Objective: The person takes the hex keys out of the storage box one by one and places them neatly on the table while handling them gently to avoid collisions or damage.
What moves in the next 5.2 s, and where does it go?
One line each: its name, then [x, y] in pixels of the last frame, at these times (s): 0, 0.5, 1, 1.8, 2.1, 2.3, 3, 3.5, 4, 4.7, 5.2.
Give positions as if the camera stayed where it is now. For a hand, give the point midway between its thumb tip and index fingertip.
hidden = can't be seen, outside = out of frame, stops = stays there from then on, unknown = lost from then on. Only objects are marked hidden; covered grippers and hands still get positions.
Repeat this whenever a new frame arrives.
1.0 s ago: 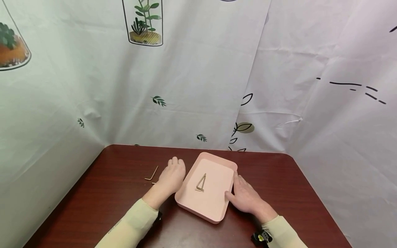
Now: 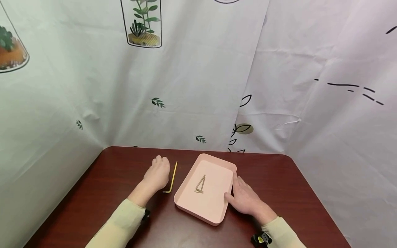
left hand: [160, 171] [156, 170] [149, 170] [144, 171] [142, 171] [141, 171] [140, 171] [140, 172] [140, 172] [140, 171] [145, 167]

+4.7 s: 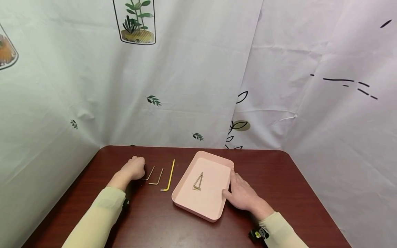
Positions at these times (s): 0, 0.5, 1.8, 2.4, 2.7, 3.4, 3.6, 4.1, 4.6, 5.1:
left hand: [138, 170] [142, 166] [156, 166] [166, 166] [170, 168] [180, 170] [182, 170] [187, 173] [193, 175] [195, 179]

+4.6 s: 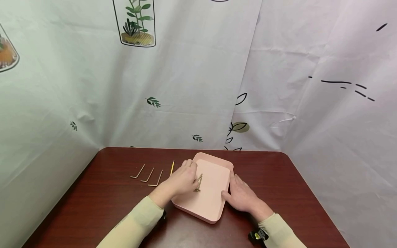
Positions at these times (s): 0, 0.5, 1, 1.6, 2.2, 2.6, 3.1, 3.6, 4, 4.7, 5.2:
left hand: [192, 177] [195, 181] [195, 181] [195, 182] [195, 180] [195, 182] [195, 181] [195, 183] [196, 183] [197, 183] [192, 180]

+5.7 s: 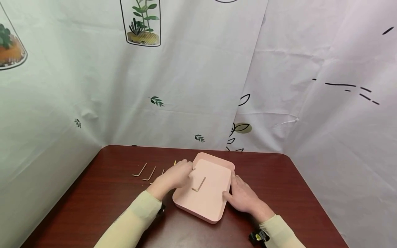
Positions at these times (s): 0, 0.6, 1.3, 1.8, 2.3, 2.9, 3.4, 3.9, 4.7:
small metal hex key: [192, 171] [184, 169] [175, 168] [167, 167] [158, 165] [147, 162] [141, 161] [138, 160] [136, 162]
left hand: [186, 176] [178, 174] [169, 173] [162, 172] [151, 170] [140, 167] [133, 166] [130, 165] [128, 166]

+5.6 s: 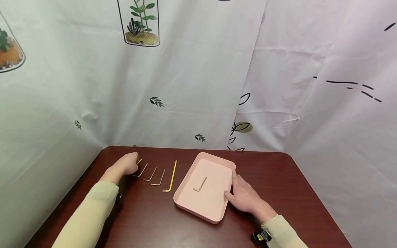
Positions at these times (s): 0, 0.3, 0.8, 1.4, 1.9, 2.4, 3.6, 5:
left hand: [130, 165] [129, 166] [129, 166] [131, 166] [131, 167] [134, 163] [149, 164] [172, 167]

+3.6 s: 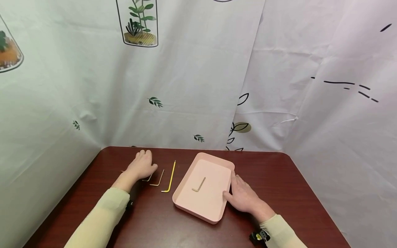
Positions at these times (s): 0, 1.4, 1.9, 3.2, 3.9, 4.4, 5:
left hand: [147, 164] [171, 167] [179, 169] [199, 178] [198, 184] [198, 186] [201, 184]

